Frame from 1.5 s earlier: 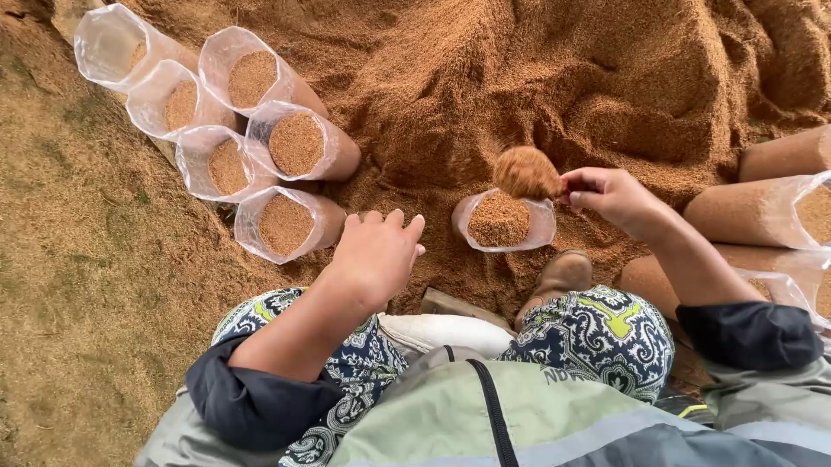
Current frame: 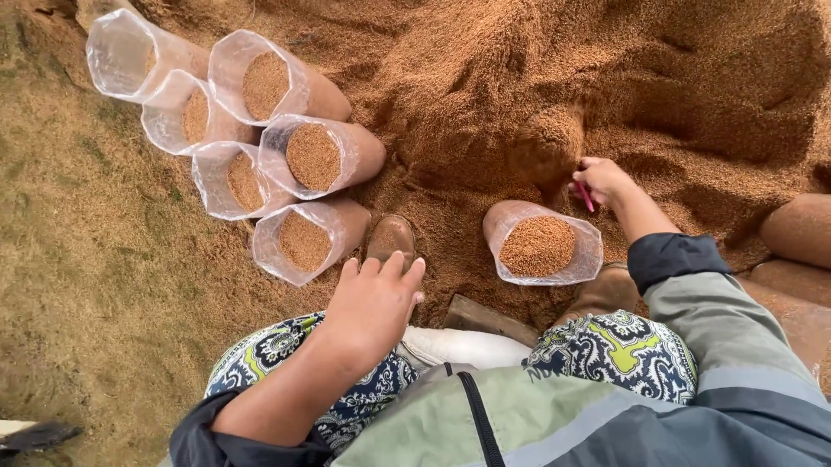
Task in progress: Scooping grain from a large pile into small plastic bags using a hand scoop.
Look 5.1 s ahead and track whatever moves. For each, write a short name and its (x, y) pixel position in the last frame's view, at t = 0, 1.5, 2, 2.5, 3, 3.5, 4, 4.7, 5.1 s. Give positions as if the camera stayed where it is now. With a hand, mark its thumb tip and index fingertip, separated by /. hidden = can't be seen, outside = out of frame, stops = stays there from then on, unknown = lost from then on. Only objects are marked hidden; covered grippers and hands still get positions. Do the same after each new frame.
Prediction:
pink plastic scoop: (576, 179) (595, 228) (550, 178) (554, 159) (575, 194) (605, 202) (644, 207) stops
left hand: (419, 295)/(417, 264) (434, 305)/(433, 274) (420, 305)/(422, 274) (431, 289)/(431, 260) (437, 259)/(429, 240) (427, 236)/(423, 220) (501, 240)/(497, 239) (503, 238)/(495, 211) (503, 242)/(501, 214)
right hand: (576, 175)/(580, 160) (613, 248)/(607, 243) (558, 182)/(557, 173) (571, 180)/(568, 169) (614, 234)/(600, 213) (640, 234)/(632, 219) (583, 245)/(581, 253) (576, 254)/(588, 264) (572, 250)/(585, 263)

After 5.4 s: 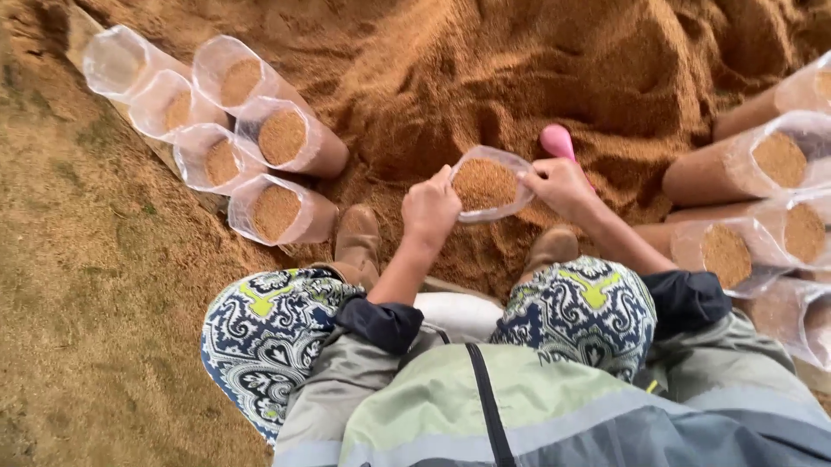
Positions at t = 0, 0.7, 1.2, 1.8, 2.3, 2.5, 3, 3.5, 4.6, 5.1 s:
pink plastic scoop: (561, 147) (561, 147) (561, 147) (563, 152) (571, 153) (571, 158) (590, 139) (563, 186) (498, 128) (518, 119)
left hand: (447, 187)/(448, 174) (452, 189)/(452, 192) (443, 186)/(447, 181) (441, 239)/(449, 217) (419, 257)/(420, 244) (428, 270)/(428, 252) (448, 291)/(442, 274) (400, 267)/(402, 255) (399, 283)/(398, 251) (411, 264)/(405, 241)
right hand: (519, 180)/(525, 199) (520, 195)/(523, 210) (517, 186)/(528, 202) (571, 186)/(572, 178) (582, 201)/(585, 187) (581, 207)/(573, 196) (600, 171)/(605, 171) (587, 202)/(587, 203) (522, 151)/(515, 149) (550, 144)/(543, 138)

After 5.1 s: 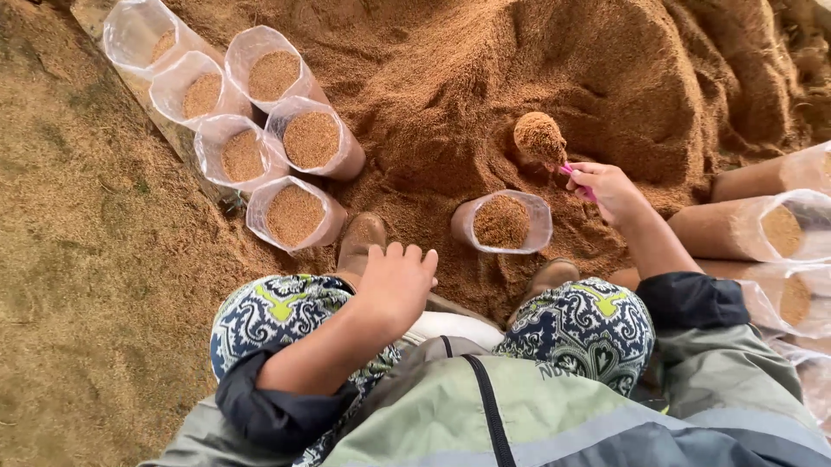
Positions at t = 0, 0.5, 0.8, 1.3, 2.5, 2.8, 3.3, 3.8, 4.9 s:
pink plastic scoop: (547, 147) (533, 203) (545, 181) (520, 177) (508, 228) (525, 220) (527, 232) (525, 217) (511, 231)
left hand: (433, 282)/(428, 258) (440, 273)/(430, 257) (461, 247)/(446, 220) (466, 231)/(456, 204) (446, 238)/(437, 211) (436, 236)/(426, 211) (440, 233)/(430, 216) (433, 233)/(423, 212) (429, 254)/(420, 230)
right hand: (574, 175)/(566, 167) (569, 231)/(564, 213) (566, 211)/(572, 200) (536, 229)/(535, 221) (537, 233)/(536, 232) (560, 221)/(559, 226) (552, 222)/(542, 216) (551, 216)/(547, 211) (532, 237)/(524, 228)

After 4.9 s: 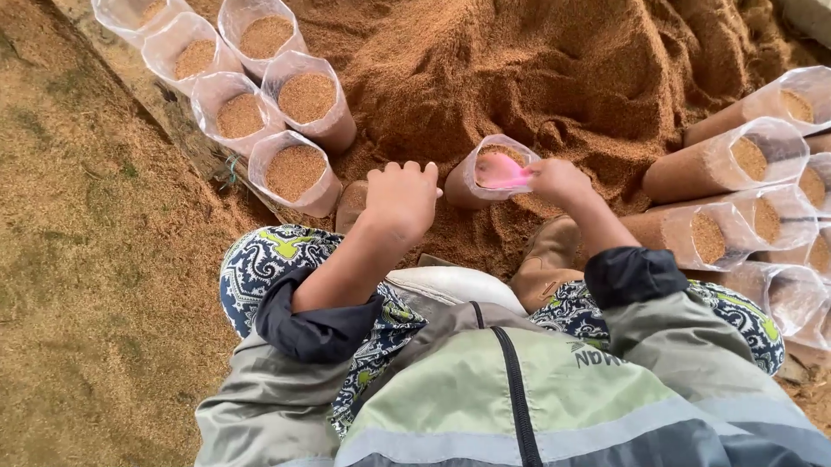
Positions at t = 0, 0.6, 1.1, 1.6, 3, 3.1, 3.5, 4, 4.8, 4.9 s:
pink plastic scoop: (508, 175) (508, 178) (505, 172) (495, 177) (503, 156) (499, 161) (495, 169) (500, 181) stops
left hand: (434, 192)/(423, 173) (435, 192)/(423, 172) (440, 191)/(431, 171) (457, 190)/(447, 172) (484, 202)/(477, 173) (474, 203)/(477, 171) (480, 197)/(485, 188) (472, 211)/(482, 206) (479, 208)/(485, 201) (478, 205)/(483, 200)
right hand: (527, 180)/(519, 176) (529, 164)/(519, 163) (529, 161)/(522, 158) (514, 177)/(520, 174) (504, 182)/(503, 182) (531, 168)/(540, 159) (524, 165)/(523, 168) (529, 169)/(527, 170) stops

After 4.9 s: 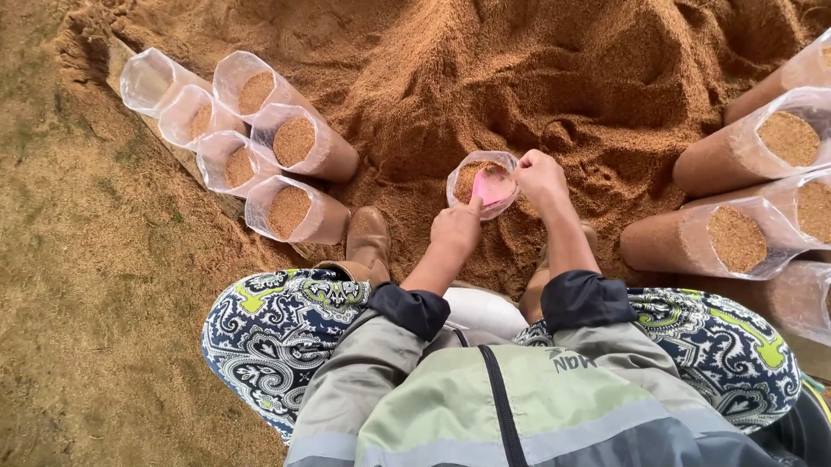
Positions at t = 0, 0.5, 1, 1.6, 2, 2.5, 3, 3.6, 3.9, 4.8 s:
pink plastic scoop: (490, 189) (480, 184) (487, 187) (485, 196) (476, 200) (475, 191) (481, 184) (493, 188) (495, 192) (480, 199)
left hand: (471, 221)/(477, 215) (464, 218)/(471, 213) (471, 220)/(481, 212) (447, 224)/(471, 219) (440, 228)/(460, 217) (449, 222)/(463, 211) (463, 217)/(472, 210) (476, 221)/(484, 212) (468, 223)/(480, 207) (438, 226)/(468, 211)

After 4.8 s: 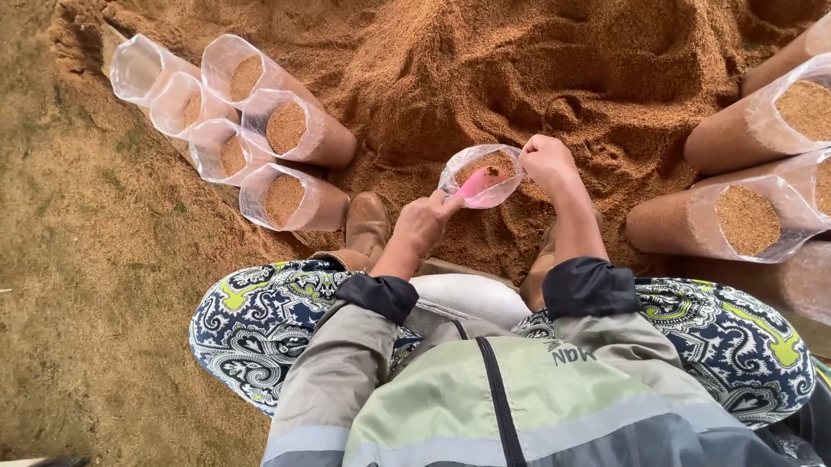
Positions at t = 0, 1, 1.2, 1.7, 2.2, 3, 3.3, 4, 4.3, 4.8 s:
pink plastic scoop: (476, 183) (483, 138) (498, 160) (500, 174) (485, 175) (472, 175) (477, 171) (486, 161) (485, 177) (481, 172)
left hand: (434, 212)/(465, 196) (465, 209)/(470, 182) (445, 220)/(456, 209) (471, 210)/(475, 203) (467, 209)/(475, 204) (436, 184)/(441, 180) (440, 186)/(448, 183) (437, 191)/(446, 172) stops
right hand: (523, 164)/(520, 168) (495, 156)/(491, 154) (522, 159)/(515, 161) (509, 155)/(510, 161) (496, 160)/(497, 163) (504, 175)/(491, 171) (502, 174)/(496, 173) (513, 169)/(514, 171) (516, 183)/(501, 170) (508, 185)/(496, 169)

